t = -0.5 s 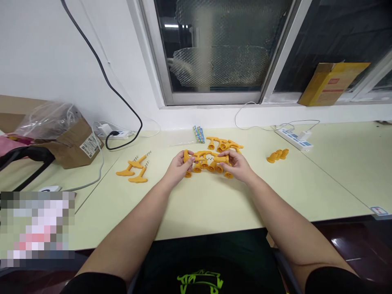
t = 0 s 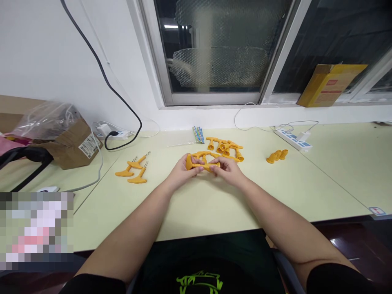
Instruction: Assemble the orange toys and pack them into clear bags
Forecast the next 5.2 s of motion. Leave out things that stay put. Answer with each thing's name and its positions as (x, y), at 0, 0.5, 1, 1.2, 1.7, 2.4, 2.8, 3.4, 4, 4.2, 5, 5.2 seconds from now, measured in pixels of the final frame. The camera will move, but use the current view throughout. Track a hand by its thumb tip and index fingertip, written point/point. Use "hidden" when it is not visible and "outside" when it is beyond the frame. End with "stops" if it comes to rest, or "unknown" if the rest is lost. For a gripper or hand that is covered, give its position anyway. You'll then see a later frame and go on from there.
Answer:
orange T-handle corkscrew: (191, 163) (188, 161) (192, 168) (200, 174) (212, 168) (236, 163) (243, 171) stops
orange T-handle corkscrew: (138, 179) (138, 179) (138, 179) (138, 179) (138, 179) (154, 174) (159, 160) (179, 164) (189, 171) (190, 164) stops
orange flared plastic sleeve: (213, 166) (209, 164) (213, 168) (216, 171) (225, 173) (234, 176) (235, 182) stops
orange flared plastic sleeve: (271, 158) (271, 158) (271, 158) (271, 158) (271, 158) (271, 158) (268, 158) (240, 151) (217, 163) (212, 167) stops
left hand: (204, 168)/(194, 164) (201, 164)/(189, 162) (204, 173)/(194, 171) (206, 179)/(201, 179) (191, 165)/(189, 151) (154, 171)/(157, 162) (168, 162)/(168, 155) (183, 154)/(184, 152) (199, 171)/(197, 162) (202, 169)/(195, 156) (204, 166)/(191, 163) (205, 166)/(192, 162)
right hand: (210, 167)/(210, 166) (211, 170)/(212, 160) (212, 163)/(213, 168) (213, 165)/(215, 173) (228, 175)/(234, 171) (236, 168)/(242, 168) (267, 157)/(270, 153) (239, 153)/(239, 146) (218, 167)/(218, 160) (213, 172)/(212, 166) (210, 173)/(211, 164) (211, 168)/(213, 165)

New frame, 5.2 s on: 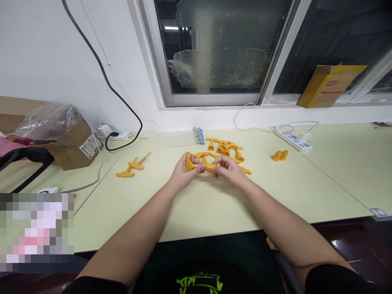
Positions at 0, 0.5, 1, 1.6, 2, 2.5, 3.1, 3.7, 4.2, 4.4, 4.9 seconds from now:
orange T-handle corkscrew: (191, 163) (198, 172) (198, 176) (228, 150) (250, 149) (246, 151) stops
orange T-handle corkscrew: (137, 165) (137, 165) (137, 165) (137, 165) (140, 164) (143, 163) (157, 154) (171, 157) (187, 161) (189, 164) (192, 165)
orange flared plastic sleeve: (212, 167) (219, 180) (219, 189) (235, 166) (253, 159) (250, 160) stops
orange flared plastic sleeve: (277, 155) (277, 155) (277, 155) (277, 155) (277, 155) (277, 155) (273, 154) (253, 148) (225, 163) (222, 165) (213, 167)
left hand: (206, 166)/(193, 163) (209, 181)/(200, 172) (208, 187)/(202, 178) (170, 150)/(166, 149) (154, 162)/(151, 157) (152, 166)/(152, 160) (163, 158)/(164, 153) (171, 149)/(176, 149) (198, 164)/(194, 160) (200, 166)/(196, 162) (204, 165)/(201, 166)
right hand: (212, 169)/(214, 166) (213, 173)/(212, 180) (209, 180)/(212, 203) (232, 156)/(228, 153) (249, 153)/(253, 150) (256, 152)/(258, 151) (267, 157)/(271, 153) (249, 145)/(251, 141) (218, 164)/(217, 159) (218, 167)/(213, 160) (212, 171)/(212, 165)

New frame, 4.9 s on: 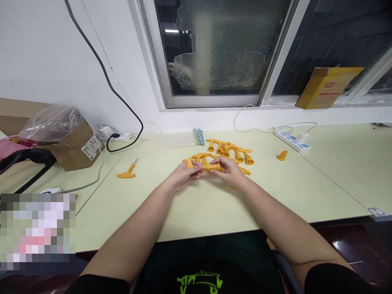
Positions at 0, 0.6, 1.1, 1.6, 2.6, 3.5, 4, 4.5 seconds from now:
orange T-handle corkscrew: (192, 165) (188, 163) (189, 164) (191, 164) (202, 176) (256, 155) stops
orange T-handle corkscrew: (127, 174) (127, 174) (127, 174) (127, 174) (127, 174) (133, 170) (168, 164) (169, 159)
orange flared plastic sleeve: (213, 167) (208, 165) (209, 165) (211, 165) (219, 185) (256, 163) stops
orange flared plastic sleeve: (282, 155) (282, 155) (282, 155) (282, 155) (282, 155) (282, 155) (280, 155) (268, 156)
left hand: (204, 166)/(201, 167) (201, 162)/(194, 163) (204, 164)/(196, 164) (204, 165)/(198, 164) (212, 187)/(212, 177) (159, 166)/(155, 161) (172, 165)/(170, 162) (175, 162)/(170, 159)
right hand: (212, 172)/(212, 166) (211, 172)/(210, 161) (212, 171)/(212, 162) (212, 170)/(211, 163) (219, 185)/(220, 180) (255, 156)/(259, 155) (273, 156)/(278, 149) unknown

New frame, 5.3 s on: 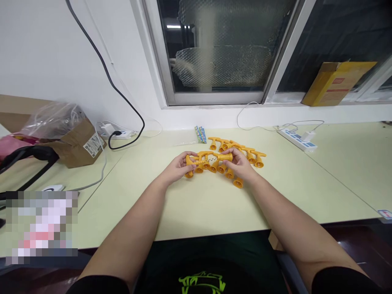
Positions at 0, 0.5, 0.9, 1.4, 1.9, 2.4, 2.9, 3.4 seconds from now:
orange T-handle corkscrew: (191, 163) (189, 163) (193, 163) (194, 163) (192, 164) (193, 164) (197, 173) (216, 189)
orange flared plastic sleeve: (225, 157) (223, 159) (219, 163) (214, 166) (211, 172) (212, 170) (211, 187) (235, 213)
left hand: (198, 167)/(198, 156) (197, 166)/(197, 155) (200, 166)/(199, 155) (210, 169)/(198, 161) (205, 164)/(195, 165) (202, 162)/(194, 165) (202, 168)/(198, 173) (211, 186)/(211, 173)
right hand: (224, 161)/(225, 155) (224, 164)/(223, 158) (218, 167)/(217, 162) (212, 165)/(214, 166) (209, 174)/(211, 171) (205, 175)/(209, 171) (204, 184)/(203, 179) (228, 197)/(224, 192)

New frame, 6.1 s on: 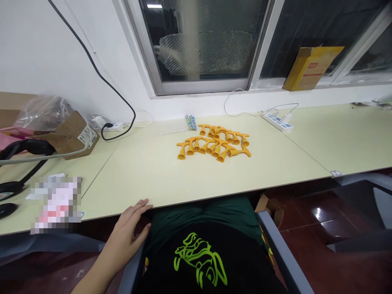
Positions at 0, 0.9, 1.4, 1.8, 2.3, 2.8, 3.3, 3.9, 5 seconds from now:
orange T-handle corkscrew: (183, 145) (183, 145) (183, 145) (183, 145) (182, 146) (178, 144) (174, 135) (180, 138) (182, 141)
orange flared plastic sleeve: (181, 154) (181, 154) (181, 154) (181, 154) (181, 157) (175, 155) (172, 147) (172, 150) (195, 143)
left hand: (148, 224)/(153, 206) (146, 226)/(152, 208) (144, 223)/(150, 210) (156, 190)/(158, 185) (186, 147)/(181, 144) (178, 148)/(176, 144) (173, 139)/(172, 137) (176, 141)/(178, 140) (184, 141)/(180, 141)

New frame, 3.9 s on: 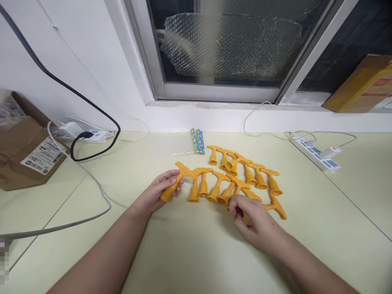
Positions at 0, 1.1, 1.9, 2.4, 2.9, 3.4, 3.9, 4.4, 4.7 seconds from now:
orange T-handle corkscrew: (183, 171) (185, 188) (186, 192) (190, 189) (186, 192) (172, 179) (138, 168) (120, 170) (125, 169)
orange flared plastic sleeve: (169, 193) (206, 194) (217, 202) (218, 199) (217, 200) (221, 194) (233, 181) (293, 169) (299, 177)
left hand: (177, 179)/(179, 174) (189, 190)/(183, 186) (179, 190)/(189, 181) (188, 192)/(184, 185) (185, 191)/(191, 185) (175, 180)/(175, 184) (147, 169)/(139, 162) (130, 175)/(114, 168) (133, 176)/(119, 165)
right hand: (239, 220)/(235, 219) (210, 190)/(213, 191) (212, 205)/(214, 200) (213, 201)/(216, 197) (212, 205)/(214, 197) (218, 200)/(225, 203) (228, 185)/(229, 176) (292, 167)/(300, 164) (297, 174)/(305, 172)

